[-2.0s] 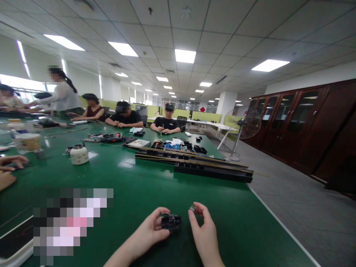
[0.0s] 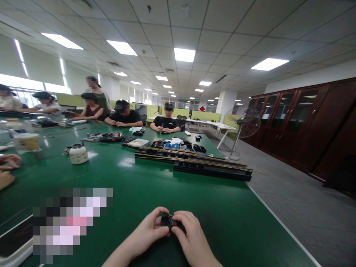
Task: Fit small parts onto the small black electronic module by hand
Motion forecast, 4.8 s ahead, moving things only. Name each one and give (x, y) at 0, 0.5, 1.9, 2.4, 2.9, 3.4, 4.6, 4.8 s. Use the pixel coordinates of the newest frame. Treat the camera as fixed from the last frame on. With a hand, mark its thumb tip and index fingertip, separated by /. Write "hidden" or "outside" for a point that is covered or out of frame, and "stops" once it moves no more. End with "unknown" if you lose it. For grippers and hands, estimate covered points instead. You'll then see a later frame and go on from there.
small silver metal part: (173, 222) (171, 217) (173, 216) (173, 216) (174, 220) (173, 222) (197, 203) (200, 203)
left hand: (171, 230)/(170, 215) (168, 222)/(168, 212) (167, 226)/(170, 209) (165, 226)/(169, 206) (172, 229)/(172, 214) (172, 232)/(171, 213) (170, 228)/(170, 213) (170, 228)/(170, 212)
right hand: (176, 227)/(171, 223) (174, 230)/(172, 212) (180, 223)/(176, 209) (179, 222)/(176, 209) (176, 223)/(172, 218) (176, 228)/(171, 221) (197, 206)/(197, 198) (200, 206)/(200, 198)

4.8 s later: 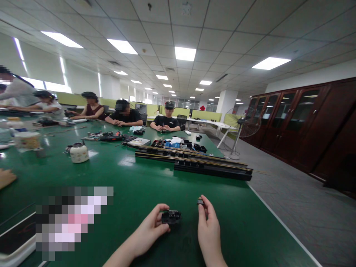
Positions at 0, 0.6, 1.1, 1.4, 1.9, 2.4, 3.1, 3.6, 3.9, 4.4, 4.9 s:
small silver metal part: (200, 202) (198, 203) (179, 212) (175, 215) (172, 219) (173, 213) stops
right hand: (201, 205)/(200, 198) (197, 206)/(197, 198) (180, 215)/(178, 207) (178, 218)/(176, 211) (176, 225)/(171, 215) (179, 218)/(178, 206) (178, 217)/(174, 217) (178, 218)/(175, 215) (178, 217)/(173, 216) (178, 217)/(173, 217) (178, 217)/(173, 213)

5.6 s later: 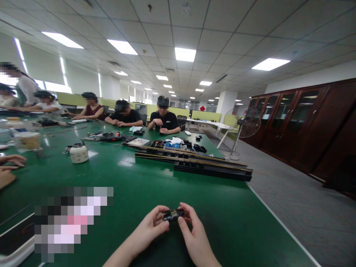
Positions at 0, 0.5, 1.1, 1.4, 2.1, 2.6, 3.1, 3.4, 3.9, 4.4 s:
small black electronic module: (173, 215) (172, 216) (172, 217) (169, 215) (169, 215) (169, 216) (169, 219) (169, 221) (168, 217) (171, 213)
small silver metal part: (174, 214) (174, 216) (181, 212) (187, 207) (202, 201) (176, 216) (173, 218) (173, 222) (171, 218) (174, 213)
left hand: (170, 223)/(170, 213) (169, 225)/(169, 211) (171, 226)/(170, 212) (170, 223)/(169, 209) (171, 222)/(169, 210) (171, 225)/(170, 210) (170, 227)/(170, 213) (172, 228)/(170, 214) (168, 223)/(169, 209) (163, 200)/(173, 201)
right hand: (180, 217)/(179, 205) (176, 222)/(174, 212) (181, 214)/(180, 209) (187, 209)/(186, 202) (203, 205)/(204, 196) (177, 220)/(176, 213) (174, 224)/(172, 220) (174, 228)/(171, 222) (174, 224)/(169, 216) (177, 221)/(177, 207)

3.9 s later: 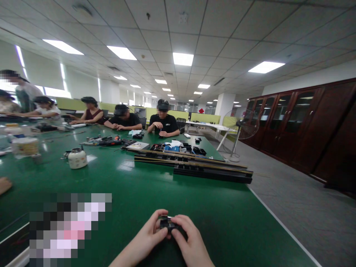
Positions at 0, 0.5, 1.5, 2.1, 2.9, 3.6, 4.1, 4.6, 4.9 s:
small black electronic module: (168, 223) (172, 218) (171, 210) (171, 209) (171, 207) (171, 209) (172, 207) stops
small silver metal part: (171, 224) (174, 218) (174, 211) (173, 209) (174, 208) (173, 209) (175, 208) (178, 204) (185, 199)
left hand: (168, 229)/(169, 215) (163, 205)/(173, 206) (169, 195)/(176, 195) (169, 196)/(176, 197) stops
right hand: (174, 230)/(169, 222) (177, 227)/(177, 212) (176, 221)/(173, 206) (177, 216)/(173, 208) (177, 214)/(174, 208) (176, 215)/(172, 208) (176, 213)/(173, 206) (179, 208)/(177, 203) (186, 201)/(185, 196)

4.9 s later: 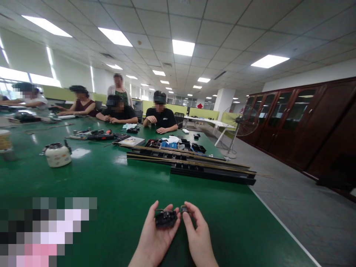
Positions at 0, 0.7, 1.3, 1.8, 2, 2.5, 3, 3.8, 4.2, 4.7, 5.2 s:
small silver metal part: (184, 209) (196, 205) (171, 220) (169, 222) (169, 220) (170, 218) (169, 218) (171, 217) stops
left hand: (162, 203)/(170, 207) (157, 203)/(168, 208) (157, 204)/(168, 211) (159, 203)/(170, 208) (162, 205)/(171, 209) (162, 206)/(170, 210) (161, 203)/(172, 210) (163, 202)/(177, 208) (166, 205)/(178, 203) (164, 204)/(171, 207) (165, 204)/(172, 203)
right hand: (185, 213)/(184, 204) (196, 209)/(198, 198) (173, 226)/(170, 217) (172, 230)/(167, 219) (173, 230)/(168, 216) (173, 229)/(169, 216) (173, 228)/(171, 212) (179, 222)/(180, 206) (179, 222)/(182, 205) (179, 220)/(179, 209) (178, 220)/(179, 209)

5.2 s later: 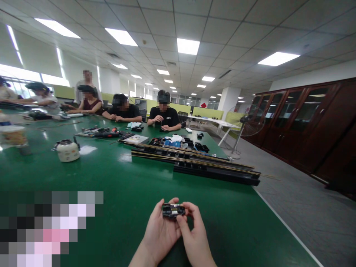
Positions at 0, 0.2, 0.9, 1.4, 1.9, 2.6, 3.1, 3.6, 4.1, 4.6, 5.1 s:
small silver metal part: (174, 211) (174, 210) (173, 211) (174, 212) (176, 214) (181, 211) (205, 201) (194, 203) (174, 217) stops
left hand: (169, 200)/(176, 200) (169, 201)/(176, 199) (167, 199)/(178, 201) (166, 197)/(180, 203) (167, 199)/(179, 202) (167, 200)/(176, 204) stops
right hand: (181, 216)/(182, 206) (181, 216)/(182, 206) (178, 219)/(178, 208) (178, 219)/(175, 211) (177, 218)/(176, 213) (183, 214)/(181, 207) (205, 202)/(205, 197) (195, 206)/(196, 199) (175, 222)/(172, 215) (177, 226)/(173, 211) (177, 226)/(174, 208)

